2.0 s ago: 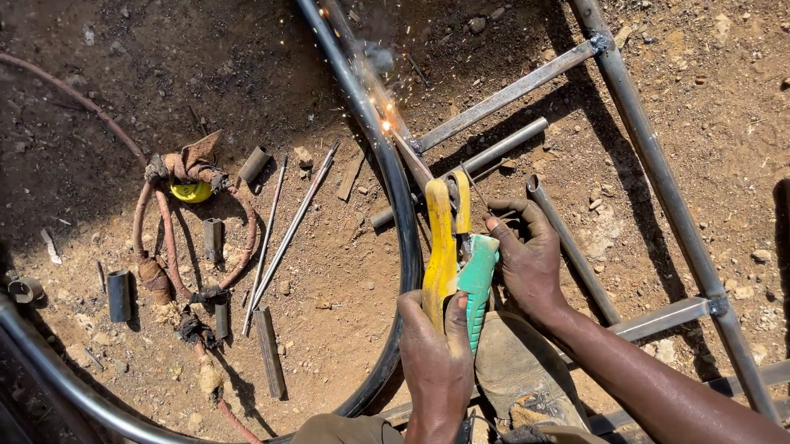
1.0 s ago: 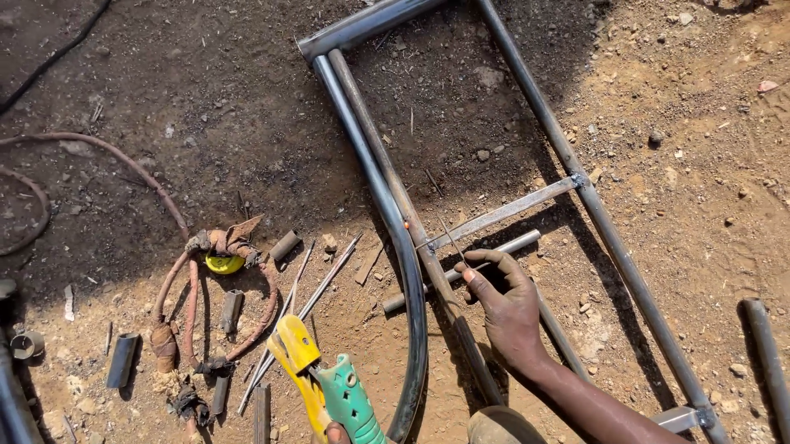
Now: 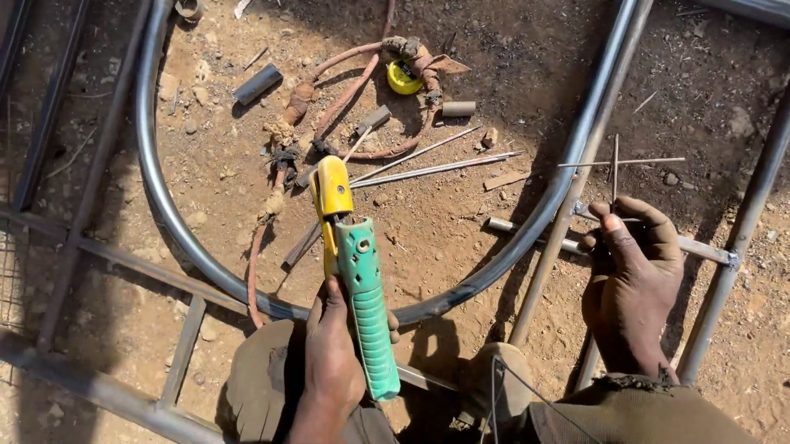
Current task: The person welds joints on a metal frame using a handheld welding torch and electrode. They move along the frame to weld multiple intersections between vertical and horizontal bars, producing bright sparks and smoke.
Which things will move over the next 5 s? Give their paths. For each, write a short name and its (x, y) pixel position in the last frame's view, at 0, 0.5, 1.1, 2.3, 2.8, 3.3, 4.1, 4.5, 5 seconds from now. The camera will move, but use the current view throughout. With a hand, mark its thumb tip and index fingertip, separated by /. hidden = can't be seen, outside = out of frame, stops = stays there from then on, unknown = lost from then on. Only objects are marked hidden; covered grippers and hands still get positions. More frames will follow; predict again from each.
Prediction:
yellow and green electrode holder: (344, 231) (206, 285) outside hidden hidden outside outside outside outside
thin cross-shaped filler rod: (615, 170) (496, 205) (239, 277) outside outside outside (514, 434) outside outside
left hand: (331, 279)/(365, 283) (195, 342)/(245, 361) outside unknown
right hand: (611, 217)/(624, 203) (511, 275)/(508, 263) (269, 300)/(261, 285) outside outside outside outside/(540, 439) outside outside

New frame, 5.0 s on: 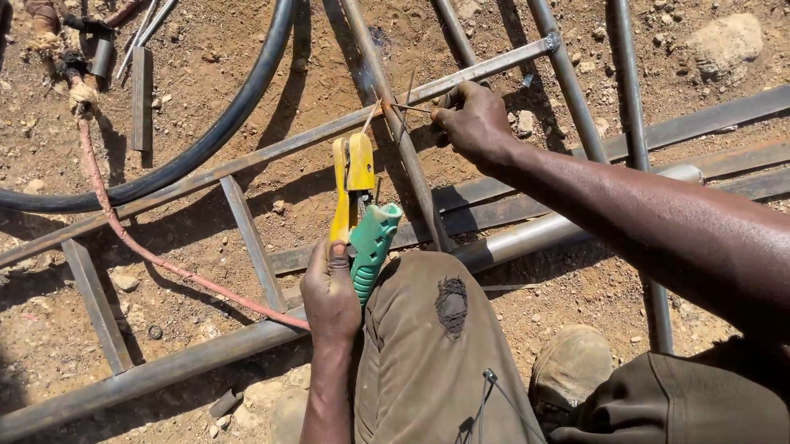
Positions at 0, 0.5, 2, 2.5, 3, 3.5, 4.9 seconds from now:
yellow and green electrode holder: (364, 210) (369, 198) (373, 192) stops
left hand: (338, 243)/(352, 251) (344, 230)/(352, 226) (345, 223)/(357, 226) (347, 223)/(357, 222) stops
right hand: (435, 114)/(439, 111) (423, 125)/(428, 127) (417, 134)/(421, 151) (414, 136)/(422, 151) (415, 142)/(427, 154) stops

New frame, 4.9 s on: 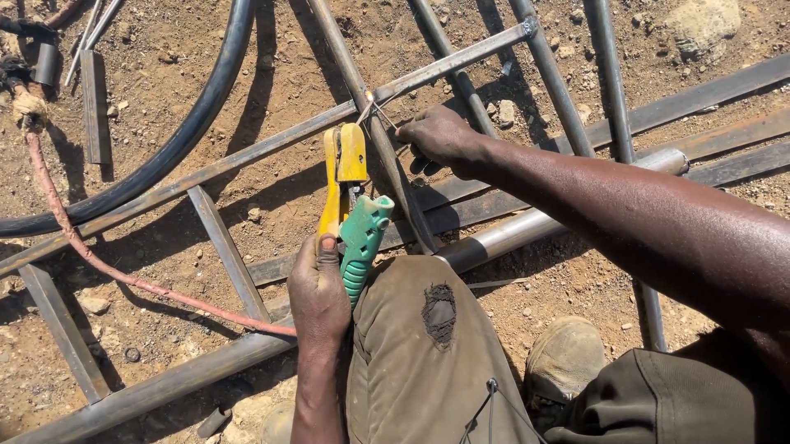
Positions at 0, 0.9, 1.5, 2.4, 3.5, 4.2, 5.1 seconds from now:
yellow and green electrode holder: (354, 200) (353, 200) (356, 198) (348, 220) (340, 199) (340, 193) (344, 191)
thin cross-shaped filler rod: (386, 117) (386, 117) (388, 120) (420, 101) (379, 122) stops
left hand: (328, 237)/(339, 233) (326, 236)/(339, 235) (330, 233)/(342, 233) (322, 263)/(336, 268) (315, 241)/(333, 248) (317, 234)/(336, 241) (321, 234)/(338, 249)
right hand: (395, 139)/(403, 149) (398, 138)/(405, 148) (398, 139)/(406, 149) (439, 95)/(443, 87) (390, 108)/(400, 103) (385, 111)/(404, 108) (393, 111)/(403, 112)

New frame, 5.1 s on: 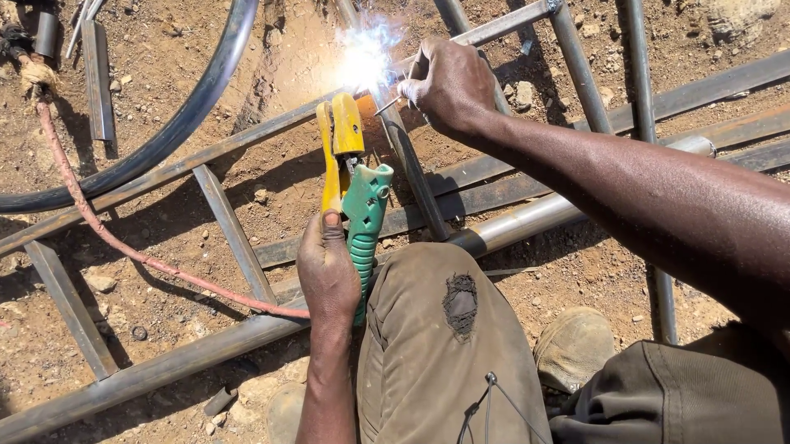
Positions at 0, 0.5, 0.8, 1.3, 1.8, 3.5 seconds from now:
right hand: (406, 88)/(416, 89) (398, 86)/(419, 82) (400, 91)/(420, 86) (398, 89)/(410, 80) (400, 95)/(434, 106) (401, 101)/(405, 119)

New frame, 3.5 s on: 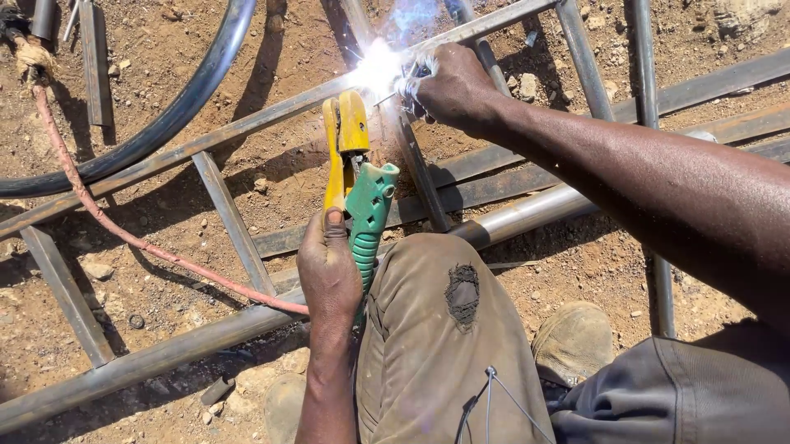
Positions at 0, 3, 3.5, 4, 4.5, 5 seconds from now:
yellow and green electrode holder: (359, 168) (353, 166) (325, 252) (324, 282) (331, 300) (338, 300)
thin cross-shaped filler rod: (388, 96) hidden (466, 133) (486, 251) (470, 257) (467, 257)
left hand: (332, 211)/(347, 221) (327, 219)/(344, 238) (297, 288)/(324, 284) (288, 288)/(302, 298) (296, 296)/(308, 304) (301, 295)/(314, 307)

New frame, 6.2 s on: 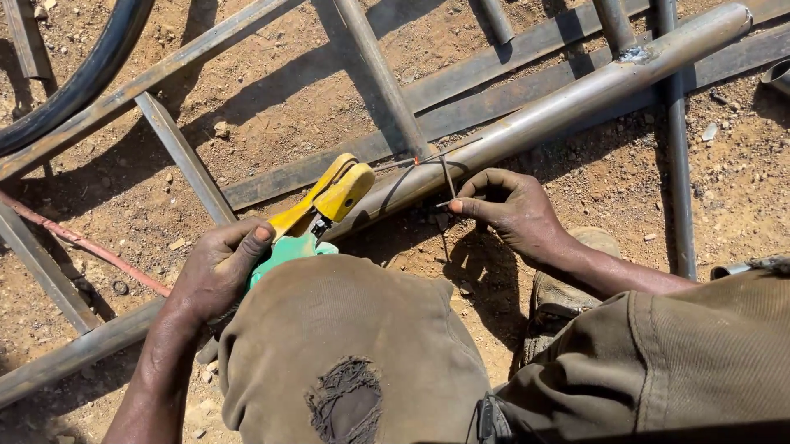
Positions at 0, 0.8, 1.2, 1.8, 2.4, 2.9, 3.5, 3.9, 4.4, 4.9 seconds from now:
yellow and green electrode holder: (309, 233) (312, 234) (311, 233) (316, 233) (319, 231) (321, 231) (326, 227) (328, 227) (329, 230) (323, 223)
left hand: (267, 227)/(282, 248) (271, 228)/(283, 253) (268, 229)/(283, 249) (272, 228)/(283, 251) (277, 227)/(291, 244) (280, 228)/(293, 242) (284, 226)/(297, 240) (287, 225)/(297, 243) (290, 227)/(296, 247) (287, 223)/(298, 229)
right hand: (452, 205)/(461, 197) (451, 205)/(460, 204) (454, 200)/(463, 200) (454, 198)/(465, 199) (455, 197)/(465, 198) (454, 192)/(466, 196) (456, 192)/(469, 190) (458, 189)/(468, 185) (455, 189)/(466, 183) (463, 185)/(473, 180)

